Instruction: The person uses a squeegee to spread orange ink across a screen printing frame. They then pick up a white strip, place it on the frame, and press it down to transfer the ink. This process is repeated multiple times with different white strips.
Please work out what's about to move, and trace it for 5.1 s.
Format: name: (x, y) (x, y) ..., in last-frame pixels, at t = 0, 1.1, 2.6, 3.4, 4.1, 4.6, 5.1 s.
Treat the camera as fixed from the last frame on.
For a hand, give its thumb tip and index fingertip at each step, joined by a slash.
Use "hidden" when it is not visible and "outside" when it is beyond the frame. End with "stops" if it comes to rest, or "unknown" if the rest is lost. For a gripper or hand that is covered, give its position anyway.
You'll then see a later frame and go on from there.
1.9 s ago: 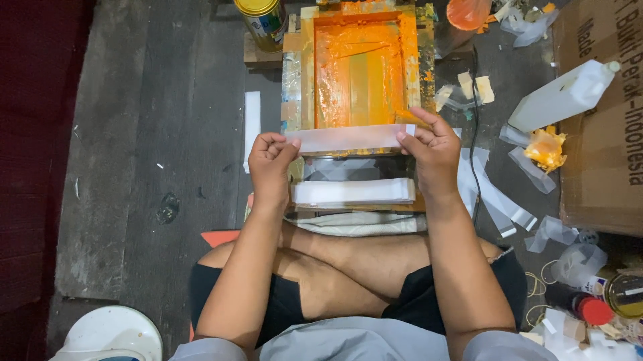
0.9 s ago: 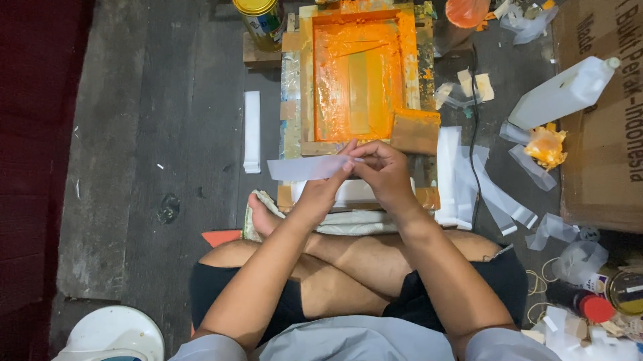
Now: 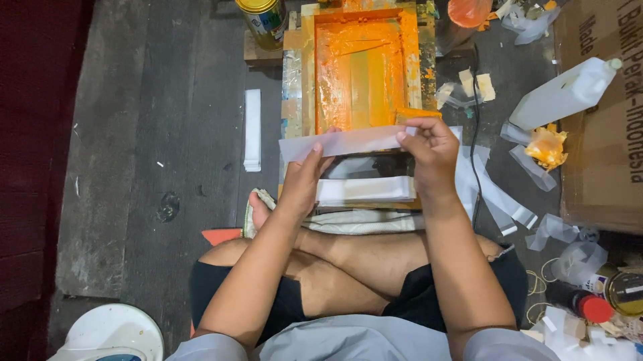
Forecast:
translucent white plastic strip: (347, 141) (375, 135) (369, 141) (342, 136) (312, 143) (262, 132) (252, 147)
wooden squeegee: (418, 118) (418, 118) (418, 118) (418, 118) (418, 118) (405, 144) (408, 129)
left hand: (323, 142)/(334, 130) (318, 143)/(326, 137) (311, 141)/(315, 142) (291, 135)/(293, 134) (299, 140)/(286, 120) (267, 147)/(258, 126) (253, 160)/(227, 127)
right hand: (398, 133)/(408, 122) (406, 135)/(389, 117) (378, 136)/(373, 121) (391, 130)/(388, 123) (351, 160)/(355, 160) (386, 159)/(389, 121) (389, 157)/(385, 111)

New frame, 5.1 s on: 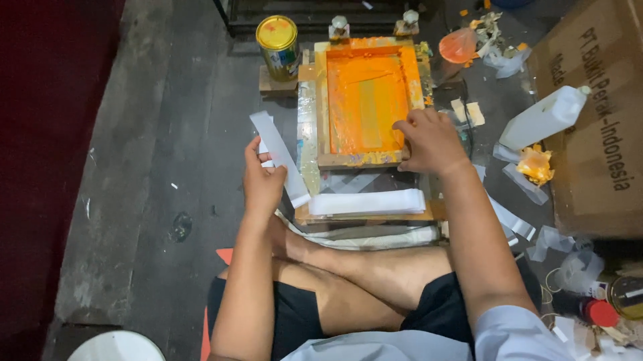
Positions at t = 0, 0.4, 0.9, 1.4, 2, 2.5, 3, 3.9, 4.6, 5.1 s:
translucent white plastic strip: (280, 158) (322, 170) (369, 137) (375, 133) (372, 133) (371, 135) (375, 131) hidden hidden hidden
wooden screen printing frame with orange ink: (370, 100) (374, 73) (379, 57) (377, 57) (376, 59) (376, 60) (377, 63) (372, 92) (373, 101) (372, 104)
wooden squeegee: (428, 135) (442, 92) (459, 57) (459, 57) (457, 59) (457, 60) (457, 63) (435, 124) (427, 137) (422, 143)
left hand: (282, 170)/(257, 141) (321, 174)/(314, 155) (364, 161)/(359, 136) (382, 179)/(377, 162) (386, 182)/(376, 163) (386, 181)/(374, 162) (392, 171)/(387, 162) (358, 152)/(304, 105) (362, 165)/(317, 126) (357, 174)/(320, 129)
right hand: (402, 169)/(398, 128) (418, 122)/(425, 91) (425, 85)/(435, 61) (427, 83)/(438, 63) (426, 88)/(438, 64) (426, 88)/(436, 66) (425, 92)/(435, 71) (408, 156)/(409, 101) (407, 168)/(397, 117) (404, 173)/(391, 125)

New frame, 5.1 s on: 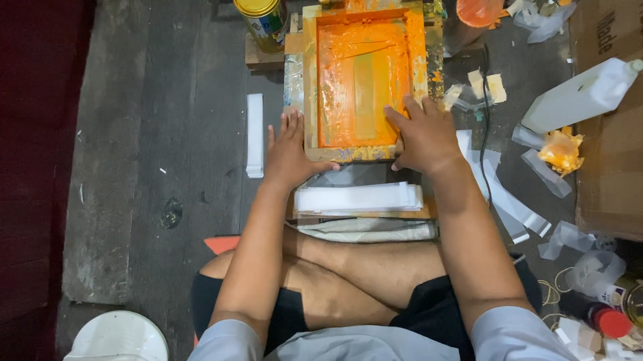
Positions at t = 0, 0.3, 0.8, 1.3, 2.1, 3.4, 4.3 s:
wooden squeegee: (418, 134) (419, 135) (421, 136) (423, 128) (385, 119) (370, 86) (372, 136)
right hand: (396, 167)/(383, 110) (398, 170)/(388, 106) (424, 156)/(400, 112) (424, 144)/(405, 117) (393, 134)/(375, 102) (368, 97)/(356, 86) (371, 148)/(368, 144)

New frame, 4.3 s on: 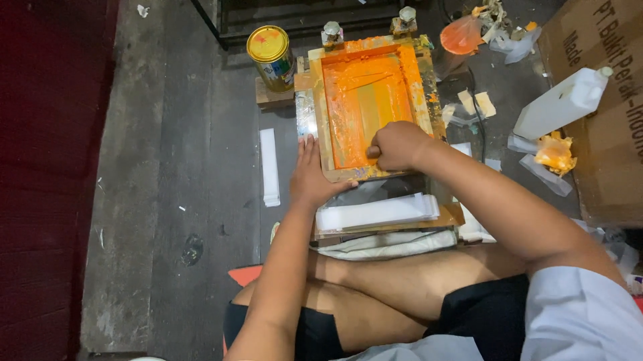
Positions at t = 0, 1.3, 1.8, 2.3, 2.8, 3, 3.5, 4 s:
wooden squeegee: (386, 151) (381, 162) (381, 164) (380, 159) (371, 104) (373, 113) (380, 159) (371, 90)
right hand: (386, 162)/(383, 159) (376, 173)/(375, 164) (377, 173)/(372, 164) (374, 169)/(374, 162) (368, 123)/(361, 100) (371, 133)/(361, 104) (374, 170)/(372, 163) (366, 102)/(364, 96)

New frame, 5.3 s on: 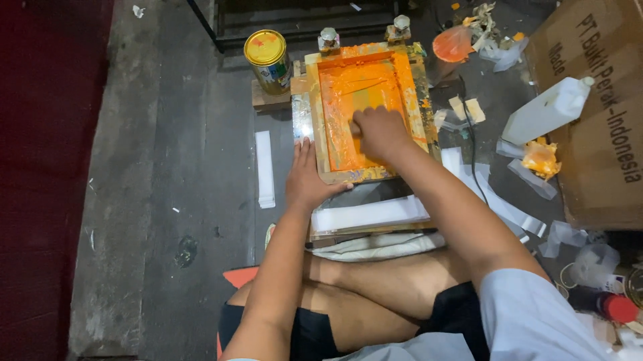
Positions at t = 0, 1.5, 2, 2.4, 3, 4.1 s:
translucent white plastic strip: hidden hidden hidden hidden (370, 156) (367, 181)
wooden screen printing frame with orange ink: (365, 114) (365, 114) (365, 114) (366, 109) (366, 94) (364, 98)
wooden squeegee: (369, 127) (417, 157) (416, 156) (420, 139) (427, 108) (419, 116)
left hand: (353, 188)/(314, 142) (358, 189)/(317, 143) (352, 187)/(314, 142) (351, 186)/(313, 144) (350, 184)/(331, 160) (344, 215)/(351, 211)
right hand: (366, 150)/(357, 122) (408, 181)/(401, 144) (406, 176)/(401, 147) (410, 169)/(411, 142) (413, 142)/(431, 116) (411, 153)/(430, 120)

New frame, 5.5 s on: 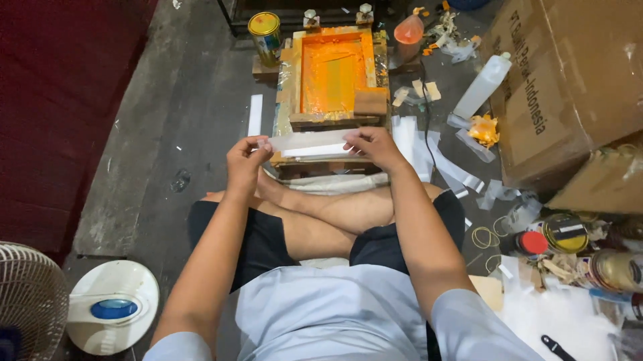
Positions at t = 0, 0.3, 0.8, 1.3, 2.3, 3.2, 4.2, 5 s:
translucent white plastic strip: (311, 141) (310, 145) (312, 146) (294, 128) (293, 118) (334, 102) (330, 119) (312, 110)
left hand: (268, 146)/(265, 138) (270, 154)/(265, 145) (268, 154)/(264, 143) (291, 158)/(287, 128) (274, 116)/(282, 123) (289, 104)/(296, 110) (293, 118)/(292, 123) (271, 112)/(274, 115)
right hand: (346, 138)/(344, 138) (351, 139)/(347, 135) (353, 138)/(351, 133) (343, 128)/(342, 119) (333, 113)/(331, 108) (375, 98)/(366, 96) (319, 102)/(318, 106) (347, 99)/(346, 95)

